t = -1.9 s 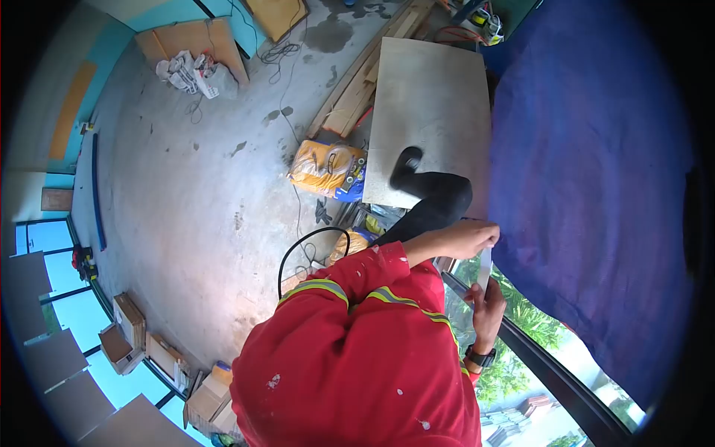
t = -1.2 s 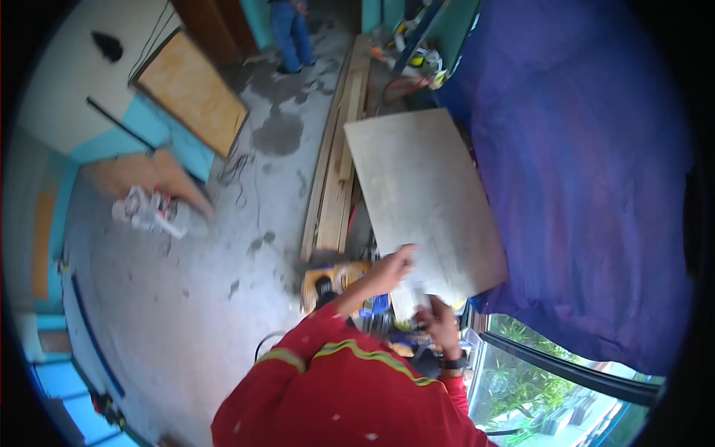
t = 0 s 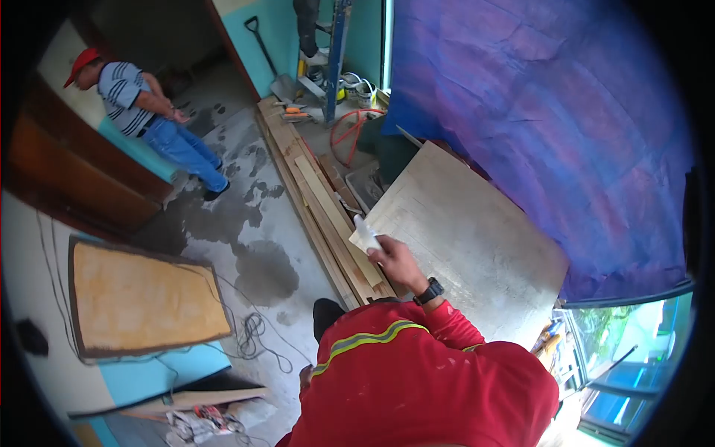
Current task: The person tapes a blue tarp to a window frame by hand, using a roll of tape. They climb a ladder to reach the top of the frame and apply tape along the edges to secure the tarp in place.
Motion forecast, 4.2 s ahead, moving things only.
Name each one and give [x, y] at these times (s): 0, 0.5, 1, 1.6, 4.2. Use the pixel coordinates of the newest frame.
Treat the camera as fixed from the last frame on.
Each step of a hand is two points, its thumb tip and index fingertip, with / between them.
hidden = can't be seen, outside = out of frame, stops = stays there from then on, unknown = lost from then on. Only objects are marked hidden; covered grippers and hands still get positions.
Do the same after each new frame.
roll of white masking tape: [365, 235] [302, 172] [342, 91] [296, 38] hidden
blue tarp with red underside: [547, 134] [547, 134] [547, 134] [547, 134] outside
left hand: [318, 366]/[314, 365] [224, 210]/[225, 209] [272, 152]/[271, 155] [281, 45]/[284, 39] outside
right hand: [372, 252]/[373, 244] [299, 181]/[304, 182] [336, 95]/[340, 100] [289, 40]/[295, 43] outside

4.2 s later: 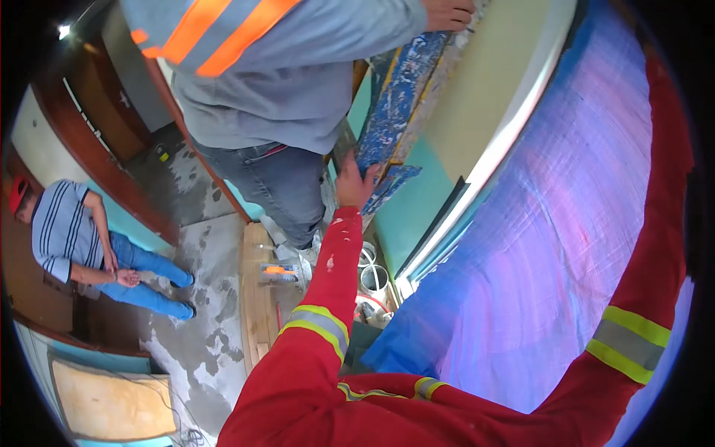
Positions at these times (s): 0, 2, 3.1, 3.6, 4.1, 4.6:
blue tarp with red underside: [547, 257] hidden [550, 211] [608, 165] [566, 236] [618, 102]

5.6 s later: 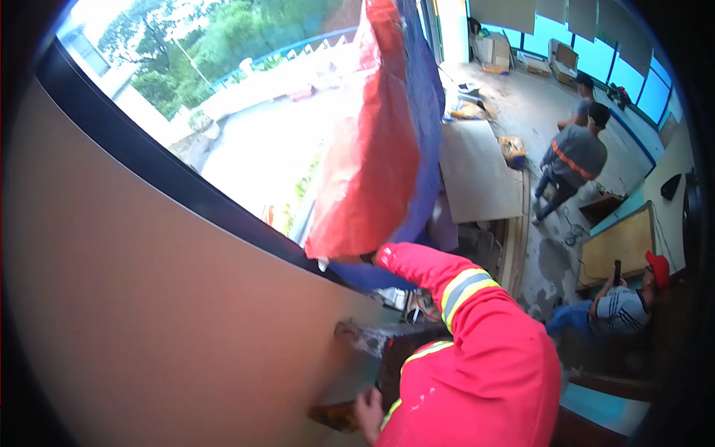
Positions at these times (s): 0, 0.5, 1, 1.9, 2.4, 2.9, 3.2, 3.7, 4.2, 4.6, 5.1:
roll of white masking tape: hidden hidden hidden [346, 238] [255, 147] [211, 143] [225, 139] [235, 187] [252, 199] [290, 223] [309, 215]
blue tarp with red underside: [391, 151] [407, 158] [402, 143] [359, 157] [374, 172] [365, 176] [366, 177] [369, 209] [366, 223] [364, 231] [363, 209]
crumpled strip of white tape: [322, 265] [322, 265] [322, 265] [322, 265] [322, 265] [193, 227] [180, 229] [170, 222] [174, 222] [179, 214] [236, 170]
left hand: [377, 392]/[373, 387] [397, 249]/[407, 235] [396, 217]/[404, 201] [228, 224]/[241, 217] [229, 233]/[241, 226] [189, 238]/[175, 226] [166, 238]/[176, 212] [167, 233]/[183, 217] [172, 236]/[189, 223] [178, 228]/[192, 218] [179, 191]/[188, 180]
right hand: [352, 250]/[348, 241] [356, 258]/[351, 250] [350, 255]/[344, 248] [330, 264]/[328, 251] [222, 199]/[213, 176] [191, 202]/[188, 183] [203, 198]/[193, 173] [213, 242]/[197, 231] [221, 248]/[216, 226] [238, 247]/[246, 244] [260, 230]/[266, 231]

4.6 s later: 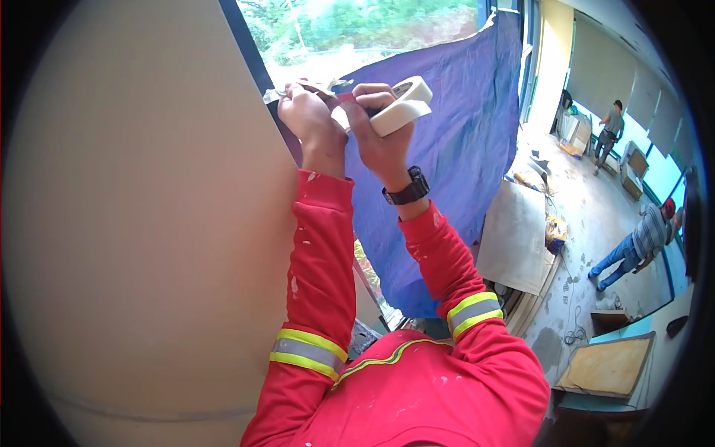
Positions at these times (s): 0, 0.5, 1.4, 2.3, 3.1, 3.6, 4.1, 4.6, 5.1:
roll of white masking tape: [401, 105] [408, 122] [404, 81] [422, 86] [436, 88] [438, 91] [426, 89] [424, 89] [376, 66]
blue tarp with red underside: [447, 151] [445, 148] [465, 159] [456, 154] [455, 172] [470, 175] [474, 168] [474, 162] [466, 153]
crumpled strip of white tape: [274, 96] [339, 92] hidden hidden [300, 131] [298, 138] hidden hidden hidden
left hand: [286, 86]/[306, 82] [294, 70]/[307, 66] [322, 68]/[330, 72] [341, 108]/[352, 114] [348, 134]/[351, 116] [374, 164]/[375, 174] [426, 270]/[421, 264] [432, 251]/[435, 249] [337, 118]/[337, 106]
right hand: [347, 104]/[356, 104] [361, 115]/[366, 118] [367, 102]/[369, 86] [384, 94]/[383, 92] [401, 91]/[400, 91] [405, 94]/[405, 92] [388, 98]/[390, 97] [383, 99]/[384, 98] [330, 74]/[335, 72]

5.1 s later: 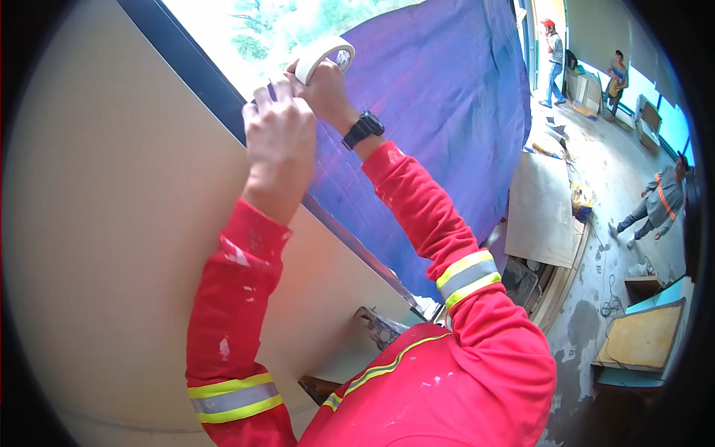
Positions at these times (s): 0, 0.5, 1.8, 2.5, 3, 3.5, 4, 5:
roll of white masking tape: [325, 58] [324, 57] [322, 71] [331, 62] [324, 50] [324, 37] [322, 27] [320, 18]
blue tarp with red underside: [436, 123] [427, 131] [428, 119] [435, 119] [391, 141] [401, 141] [405, 144] [404, 149]
left hand: [286, 120]/[285, 108] [244, 84]/[250, 83] [296, 81]/[291, 79] [300, 72]/[297, 56] [275, 68]/[272, 69] [268, 79]/[265, 81] [274, 73]/[271, 73] [272, 70]/[265, 71]
right hand: [282, 78]/[289, 74] [283, 74]/[289, 71] [288, 88]/[290, 60] [308, 93]/[306, 74] [310, 93]/[321, 74] [298, 60]/[308, 48] [286, 54]/[304, 43] [282, 51]/[303, 46]

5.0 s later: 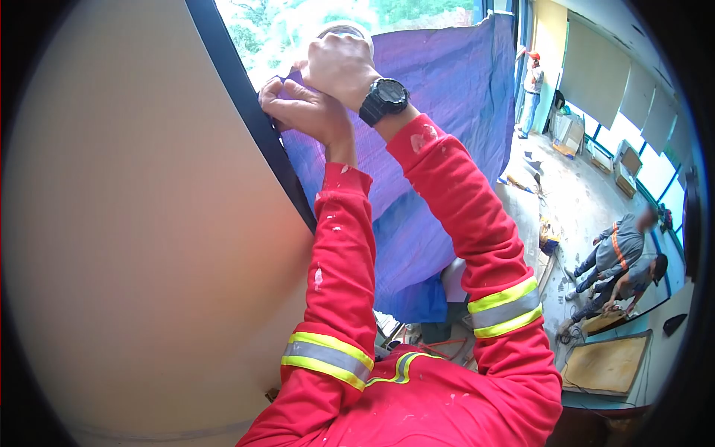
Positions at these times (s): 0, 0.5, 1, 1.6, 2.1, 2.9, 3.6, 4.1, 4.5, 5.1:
roll of white masking tape: [343, 41] [349, 33] [350, 30] [345, 32] [340, 14] [339, 23] [338, 24] [343, 25] [387, 30] [385, 22]
blue tarp with red underside: [397, 179] [397, 175] [400, 172] [393, 167] [385, 136] [386, 148] [386, 144] [403, 126] [398, 127] [392, 130]
left hand: [290, 84]/[282, 83] [301, 92]/[301, 77] [307, 89]/[291, 71] [304, 88]/[269, 74] [302, 70]/[297, 49] [295, 73]/[264, 56] [302, 73]/[292, 53] [304, 63]/[292, 41] stops
right hand: [301, 66]/[320, 64] [310, 63]/[323, 57] [313, 62]/[326, 56] [307, 59]/[322, 56] [308, 45]/[320, 41] [303, 48]/[320, 45] [305, 53]/[320, 49] [325, 48]/[337, 36] [375, 44]/[385, 27] [367, 28]/[381, 29]

